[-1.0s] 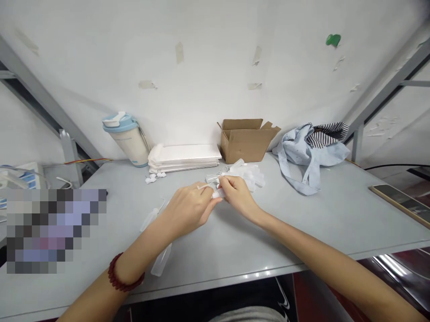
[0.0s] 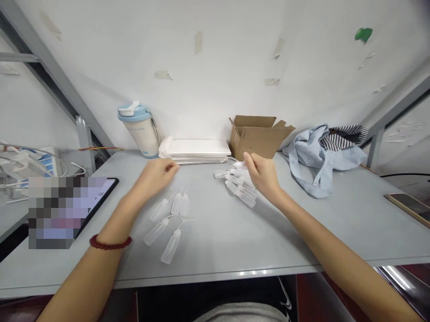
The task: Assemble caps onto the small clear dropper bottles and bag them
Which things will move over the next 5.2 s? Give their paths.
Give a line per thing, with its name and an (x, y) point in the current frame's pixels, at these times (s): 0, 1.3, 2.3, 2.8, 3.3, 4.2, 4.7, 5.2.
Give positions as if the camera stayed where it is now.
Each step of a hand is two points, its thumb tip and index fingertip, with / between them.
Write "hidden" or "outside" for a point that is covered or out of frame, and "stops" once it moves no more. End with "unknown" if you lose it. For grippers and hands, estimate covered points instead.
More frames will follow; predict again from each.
small clear dropper bottle: (171, 247) (171, 247) (181, 248) (214, 199) (212, 192) (214, 193) (223, 192) (222, 196)
small white bottle cap: hidden (167, 167) (186, 173) (199, 188) (206, 183) (209, 190) (215, 188) (215, 192)
left hand: (179, 167)/(178, 173) (169, 168)/(166, 172) (189, 170)/(187, 177) (203, 183)/(200, 193) (207, 180)/(210, 187) (213, 187)/(205, 199) (216, 187)/(215, 192) (218, 189)/(214, 196)
right hand: (244, 157)/(250, 172) (242, 162)/(243, 163) (169, 264)/(183, 253) (213, 213)/(209, 209) (217, 204)/(211, 201) (216, 195)/(213, 193) (219, 184)/(219, 195) (213, 199)/(223, 201)

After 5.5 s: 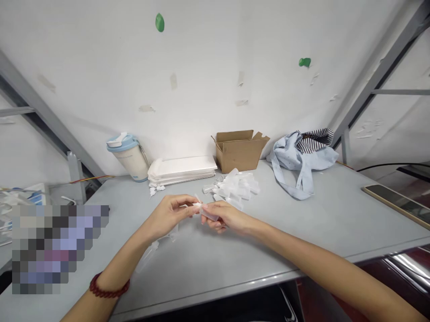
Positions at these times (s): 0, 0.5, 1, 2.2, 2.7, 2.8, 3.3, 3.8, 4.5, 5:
small clear dropper bottle: (209, 214) (203, 211) (202, 210) (203, 209) (205, 215) (204, 215) (199, 209) (206, 209) (219, 193) (217, 202)
left hand: (201, 206)/(204, 212) (201, 209)/(200, 219) (200, 203)/(191, 218) (197, 203)/(192, 226) (201, 214)/(194, 227) (200, 215)/(196, 227) (195, 199)/(191, 219) (200, 206)/(190, 227) (160, 190)/(160, 187) (164, 189)/(162, 189)
right hand: (201, 205)/(205, 224) (201, 208)/(209, 223) (199, 216)/(204, 213) (205, 214)/(199, 207) (204, 207)/(207, 223) (203, 208)/(206, 223) (203, 213)/(200, 208) (204, 208)/(202, 217) (214, 199)/(213, 198) (216, 207)/(216, 206)

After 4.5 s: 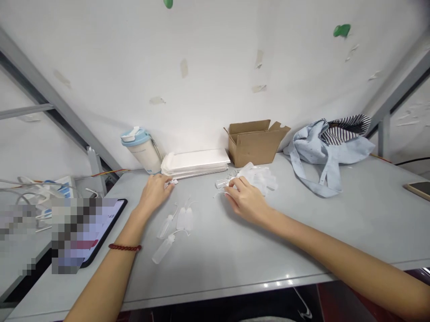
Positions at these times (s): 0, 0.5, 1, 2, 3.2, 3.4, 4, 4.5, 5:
small clear dropper bottle: (234, 188) (232, 196) (229, 203) hidden hidden hidden hidden hidden hidden
small clear dropper bottle: (189, 220) (189, 220) (189, 220) (219, 197) (219, 205) (221, 209) (223, 209) (220, 206) (224, 208)
small white bottle cap: hidden (174, 182) (182, 180) (206, 197) (210, 201) (214, 206) (214, 205) (211, 203) (214, 205)
left hand: (173, 183)/(173, 180) (177, 182)/(175, 182) (182, 182)/(181, 181) (208, 196)/(209, 198) (213, 198)/(210, 208) (216, 205)/(214, 210) (216, 205)/(215, 213) (212, 200)/(207, 213) (215, 202)/(210, 214)
right hand: (228, 193)/(227, 193) (230, 202)/(230, 201) (197, 214)/(204, 214) (222, 199)/(224, 207) (218, 207)/(220, 208) (218, 209)/(220, 214) (219, 203)/(225, 216) (218, 209)/(222, 208) (222, 201)/(231, 217)

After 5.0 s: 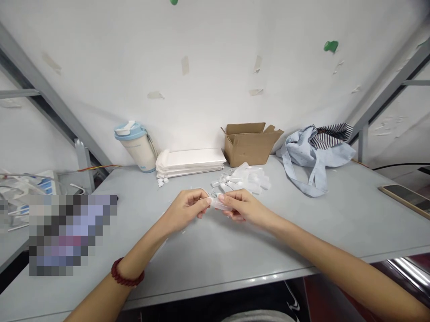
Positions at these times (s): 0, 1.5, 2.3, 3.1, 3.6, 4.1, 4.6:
small clear dropper bottle: (173, 217) (173, 217) (173, 217) (173, 217) (173, 217) (171, 217) (186, 209)
small white bottle cap: hidden hidden hidden (161, 181) (169, 185) (169, 175) (163, 173)
left hand: (212, 199)/(206, 211) (216, 196)/(206, 216) (218, 204)/(210, 220) (159, 182)/(159, 179) (169, 187)/(170, 185) (172, 175)/(172, 173) (162, 169)/(170, 169)
right hand: (218, 197)/(227, 213) (216, 208)/(218, 209) (218, 197)/(221, 212) (232, 190)/(228, 186) (206, 203)/(206, 204) (176, 208)/(184, 214) (188, 203)/(191, 205)

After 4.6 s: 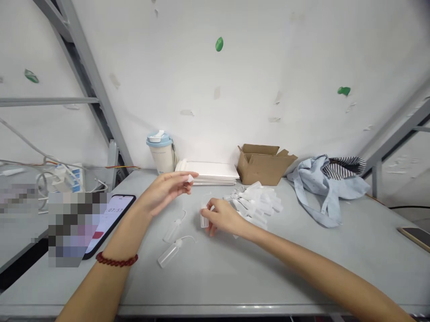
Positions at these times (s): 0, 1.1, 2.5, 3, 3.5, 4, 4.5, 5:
small clear dropper bottle: (205, 217) (231, 216) (230, 207) (231, 208) stops
small white bottle cap: (190, 180) (224, 210) (224, 204) (223, 201) (224, 203) (225, 206) stops
left hand: (190, 177)/(196, 178) (228, 206)/(223, 214) (225, 202)/(224, 200) (224, 199)/(223, 190) (229, 203)/(228, 208) (228, 206)/(226, 216) (226, 204)/(225, 214) (226, 203)/(227, 208)
right hand: (203, 212)/(206, 214) (229, 216)/(232, 219) (233, 210)/(233, 207) (234, 209)/(234, 206) (235, 207)/(234, 205) (235, 209)/(233, 204) stops

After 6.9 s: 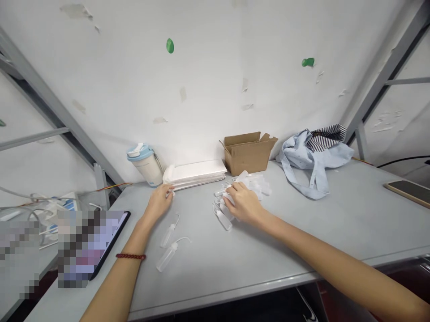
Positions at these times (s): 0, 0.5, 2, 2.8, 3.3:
small clear dropper bottle: (167, 235) (167, 235) (223, 202) (218, 210) (220, 210)
small white bottle cap: hidden (176, 197) (203, 202) (209, 204) (211, 206)
left hand: (173, 192)/(176, 189) (177, 197)/(180, 196) (204, 200)/(204, 198) (209, 204)/(210, 201) (212, 208)/(212, 206)
right hand: (226, 197)/(228, 197) (216, 215)/(217, 215) (220, 214)/(216, 193) (217, 215)/(212, 205) (221, 213)/(216, 204)

